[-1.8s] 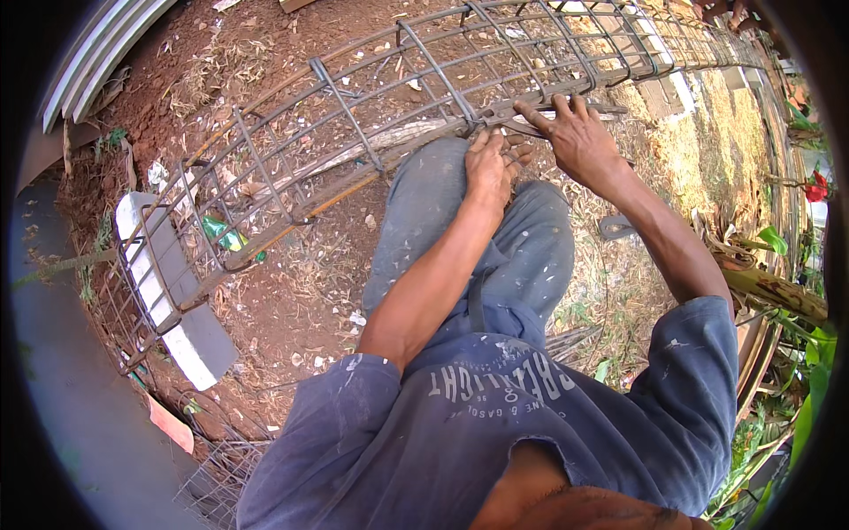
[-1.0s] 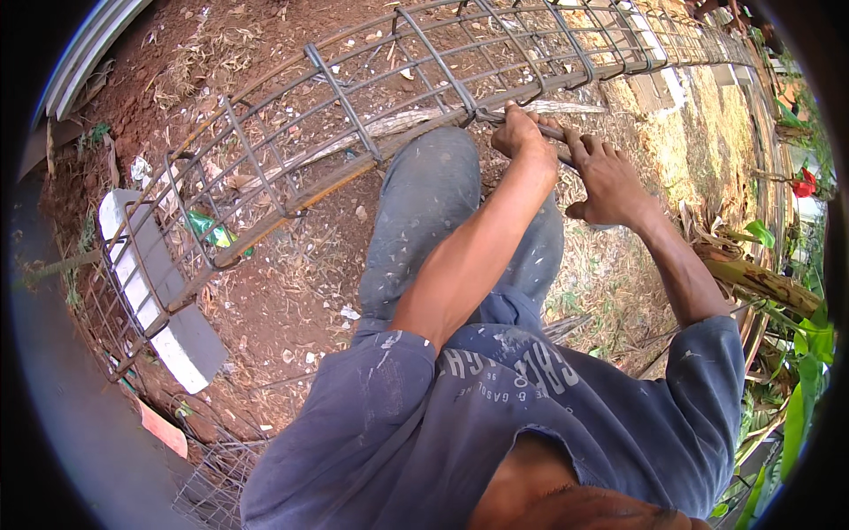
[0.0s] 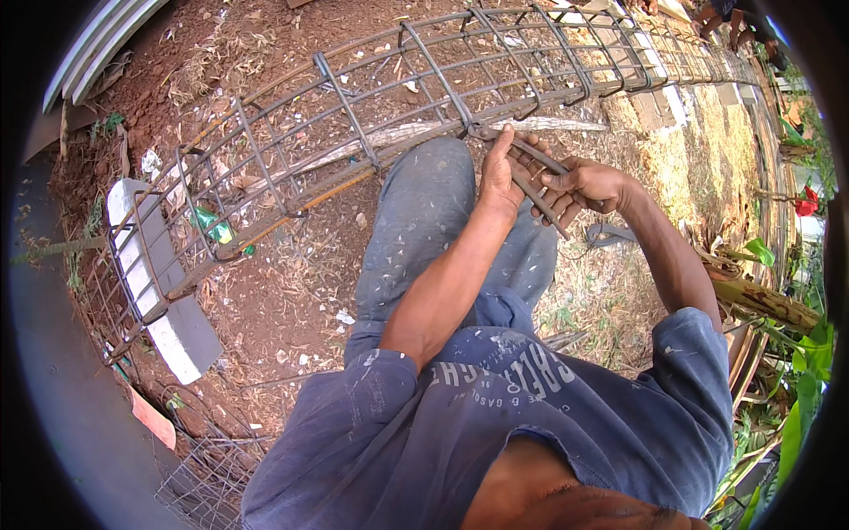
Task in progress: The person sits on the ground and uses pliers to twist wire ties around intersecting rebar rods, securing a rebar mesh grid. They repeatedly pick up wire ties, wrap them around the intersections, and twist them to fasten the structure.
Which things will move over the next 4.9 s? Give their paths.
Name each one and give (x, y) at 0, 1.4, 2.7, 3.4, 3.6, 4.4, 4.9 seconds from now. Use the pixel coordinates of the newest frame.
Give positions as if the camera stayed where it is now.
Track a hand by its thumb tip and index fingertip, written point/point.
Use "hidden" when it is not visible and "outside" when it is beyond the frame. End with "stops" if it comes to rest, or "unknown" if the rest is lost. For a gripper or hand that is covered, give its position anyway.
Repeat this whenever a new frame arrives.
long metal pliers: (528, 167) (536, 162) (516, 228) (577, 161) stops
thin wire tie: hidden hidden hidden hidden (502, 89) (506, 89) (499, 106)
left hand: (504, 124)/(524, 137) (515, 123)/(526, 135) (514, 179)/(509, 183) (502, 71)/(484, 60) (506, 61)/(483, 49) (520, 72)/(505, 75) (481, 114)/(502, 112)
right hand: (543, 176)/(535, 191) (549, 208)/(567, 151) (550, 237)/(525, 219) (527, 132)/(522, 122) (511, 108)/(503, 99) (509, 109)/(502, 105) (501, 115)/(503, 105)

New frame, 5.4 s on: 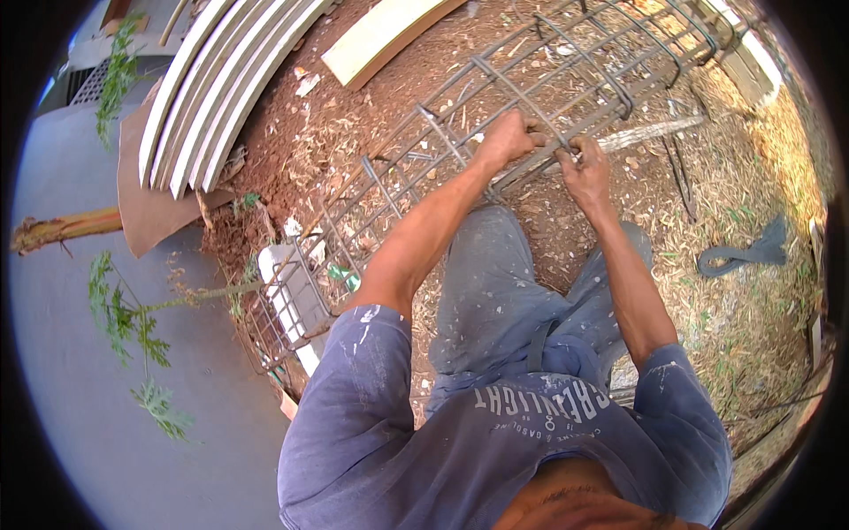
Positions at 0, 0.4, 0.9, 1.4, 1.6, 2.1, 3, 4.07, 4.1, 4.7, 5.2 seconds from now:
long metal pliers: (679, 172) (679, 172) (679, 172) (679, 173) (680, 173) (680, 174) (708, 230) (621, 149) (622, 148) (650, 167) (631, 204)
thin wire tie: (554, 143) (568, 147) (585, 152) (584, 137) (583, 158) (564, 152) (565, 146) (595, 154) (595, 154) hidden hidden
left hand: (543, 144)/(542, 133) (554, 132)/(543, 127) (575, 141)/(569, 138) (576, 149)/(574, 143) (575, 147)/(573, 142) (567, 154)/(562, 152) (567, 146)/(561, 137) (609, 158)/(619, 150) (609, 156)/(620, 150) (621, 133)/(633, 139) (634, 155)/(644, 169)
right hand: (562, 151)/(570, 144) (581, 139)/(585, 149) (590, 157)/(591, 164) (590, 124)/(596, 123) (590, 167)/(593, 178) (681, 214)/(694, 206) (691, 190)/(697, 204) (670, 154)/(631, 130) (669, 153)/(637, 130) (676, 203)/(687, 166) (643, 229)/(640, 240)

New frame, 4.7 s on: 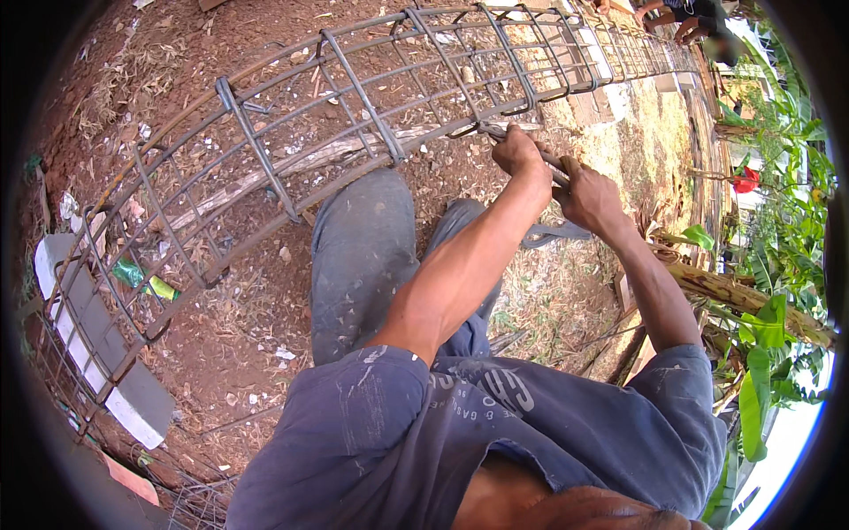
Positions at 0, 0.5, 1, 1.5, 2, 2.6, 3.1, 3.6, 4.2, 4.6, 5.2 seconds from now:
long metal pliers: (541, 159) (523, 183) (519, 75) (549, 158) (548, 124) (540, 153) (530, 177) (504, 145) (480, 265) (516, 255) (555, 253)
left hand: (511, 125)/(523, 132) (524, 145)/(526, 158) (489, 74)/(523, 66) (536, 123)/(541, 130) (519, 98)/(528, 104) (536, 140)/(539, 145) (527, 139)/(531, 150) (524, 131)/(529, 142) (464, 211)/(454, 215) (500, 307)/(500, 306) (545, 216)/(535, 200)
right hand: (553, 190)/(565, 164) (535, 207)/(522, 216) (534, 39)/(524, 29) (563, 180)/(569, 199) (584, 148)/(573, 91) (565, 177)/(563, 171) (536, 208)/(530, 206) (539, 185)/(547, 171) (487, 271)/(464, 275) (523, 256)/(504, 241) (519, 244)/(510, 231)

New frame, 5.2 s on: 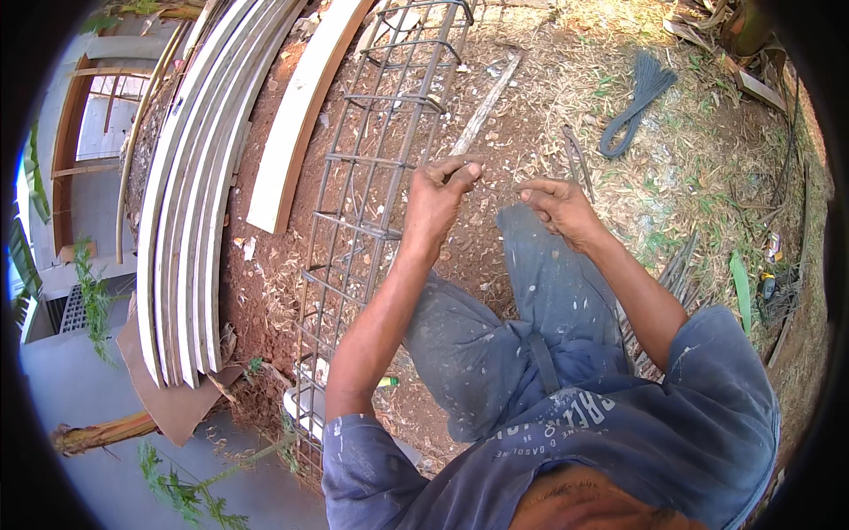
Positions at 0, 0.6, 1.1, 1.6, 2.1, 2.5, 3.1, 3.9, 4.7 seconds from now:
thin wire tie: (499, 179) (476, 117) (471, 108) (449, 110) (442, 110) (443, 108) (431, 107) (442, 103) (441, 108)
left hand: (479, 169)/(476, 161) (440, 114)/(426, 111) (438, 120)/(432, 117) (441, 118)/(425, 118) (437, 116)/(407, 97) (438, 108)/(411, 89) (435, 111)/(431, 95) (429, 96)/(432, 104) (414, 111)/(427, 110)
right hand: (523, 194)/(516, 188) (519, 120)/(514, 116) (507, 102)/(504, 105) (451, 102)/(444, 106) (439, 105)/(433, 109) (441, 104)/(438, 105) (430, 107)/(436, 105) (440, 118)/(446, 103) (436, 116)/(450, 101)

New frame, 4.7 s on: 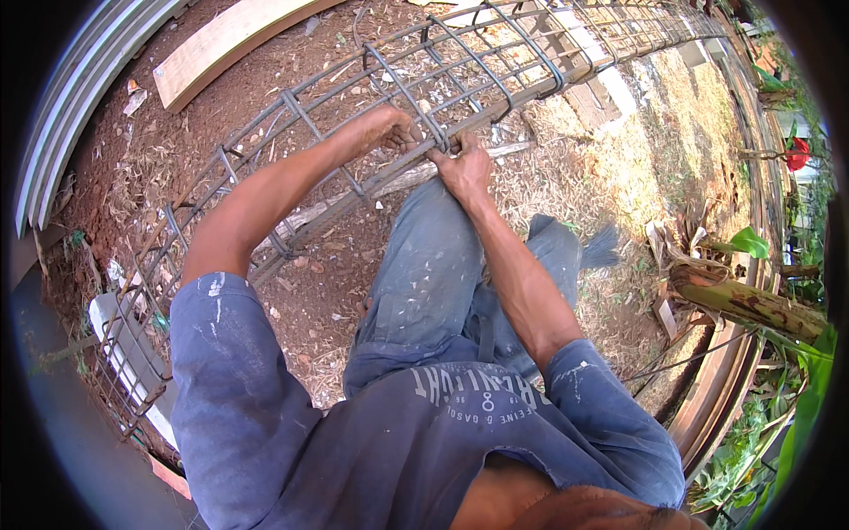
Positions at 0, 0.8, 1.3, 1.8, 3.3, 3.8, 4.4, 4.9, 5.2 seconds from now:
long metal pliers: hidden hidden hidden hidden (583, 209) (691, 97) (512, 131) (515, 158) (495, 169)
thin wire tie: (438, 147) (442, 139) (457, 141) (451, 128) (437, 150) (450, 148) (458, 143) (456, 145) (449, 142)
left hand: (413, 127)/(422, 132) (433, 137)/(432, 135) (450, 143)/(443, 138) (450, 142)/(443, 139) (444, 155)/(424, 143) (450, 156)/(435, 143) (441, 157)/(439, 141) (451, 155)/(434, 143) (445, 152)/(433, 141)
right hand: (427, 151)/(451, 147) (441, 140)/(448, 148) (473, 151)/(476, 149) (465, 108)/(466, 108) (597, 184)/(591, 184) (687, 122)/(686, 86) (528, 130)/(488, 108) (508, 169)/(522, 171) (494, 182)/(499, 174)

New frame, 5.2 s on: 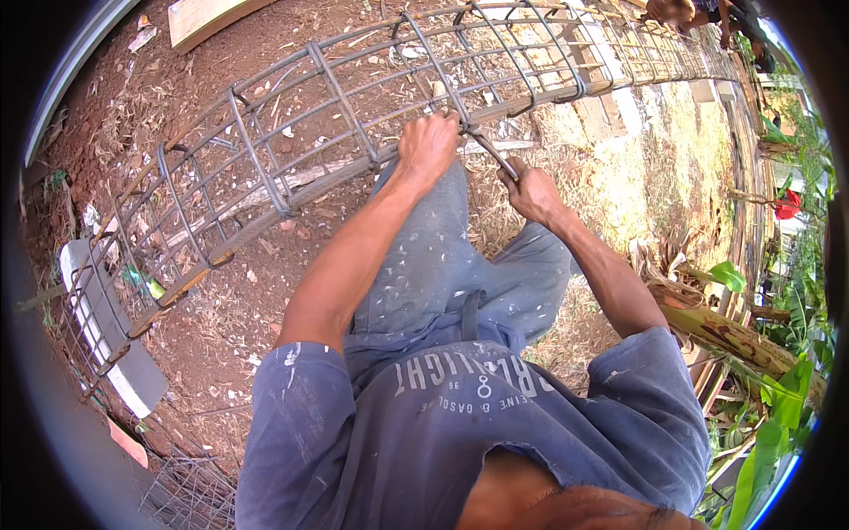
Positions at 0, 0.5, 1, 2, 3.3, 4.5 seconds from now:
long metal pliers: (504, 164) (487, 169) (514, 187) (514, 194) (518, 193) (530, 178)
left hand: (460, 137)/(449, 125) (457, 137)/(455, 108) (492, 177)/(495, 171) (506, 179)/(525, 163) (522, 187)/(539, 175) (527, 182)/(523, 180)
right hand: (502, 177)/(506, 170) (484, 186)/(487, 192) (509, 216)/(525, 191) (514, 186)/(515, 195) (516, 205)/(520, 213) (545, 202)/(548, 193)

